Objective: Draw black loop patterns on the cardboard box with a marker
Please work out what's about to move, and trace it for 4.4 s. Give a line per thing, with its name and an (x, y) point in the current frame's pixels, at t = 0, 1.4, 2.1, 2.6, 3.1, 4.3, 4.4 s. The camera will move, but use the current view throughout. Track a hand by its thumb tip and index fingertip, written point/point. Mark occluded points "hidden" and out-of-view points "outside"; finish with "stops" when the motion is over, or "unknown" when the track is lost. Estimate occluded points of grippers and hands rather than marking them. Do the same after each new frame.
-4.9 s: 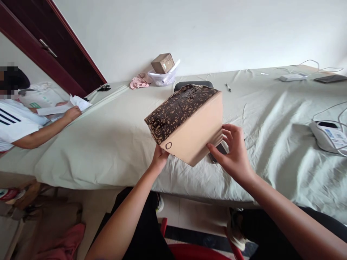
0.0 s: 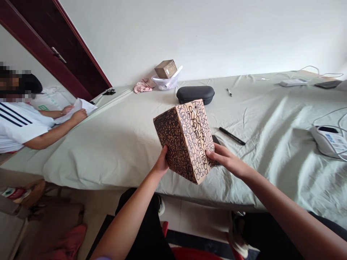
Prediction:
cardboard box with black loop patterns: (184, 141) (189, 143) (189, 146) (188, 145) (188, 145) (192, 147) (193, 147)
black marker: (233, 136) (233, 136) (228, 140) (228, 139) (230, 142) (226, 133) (226, 135)
left hand: (166, 143)/(175, 142) (170, 150)/(176, 137) (174, 154)/(174, 137) (174, 153)/(174, 136) (174, 152)/(174, 135) (179, 153)/(175, 133) (180, 154)/(176, 133)
right hand: (204, 150)/(197, 147) (200, 154)/(201, 134) (225, 140)/(224, 137) (220, 132)/(222, 136) (224, 144)/(226, 132) (204, 126)/(201, 125) (203, 128)/(203, 129)

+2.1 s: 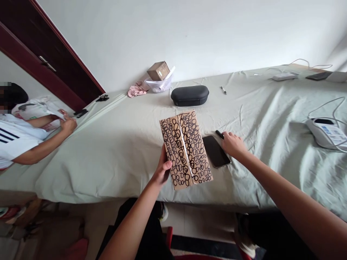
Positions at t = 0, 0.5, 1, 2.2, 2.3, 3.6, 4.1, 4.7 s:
black marker: (226, 139) (225, 139) (227, 141) (221, 136) (222, 138) (247, 146) (234, 149) (228, 145)
black marker cap: (219, 134) (218, 127) (220, 136) hidden hidden (224, 139) stops
right hand: (222, 139)/(221, 136) (216, 132)/(219, 136) (222, 144)/(223, 131) (198, 130)/(196, 128) (198, 131)/(198, 132) (242, 140)/(242, 135) (235, 151)/(231, 147) (223, 142)/(224, 143)

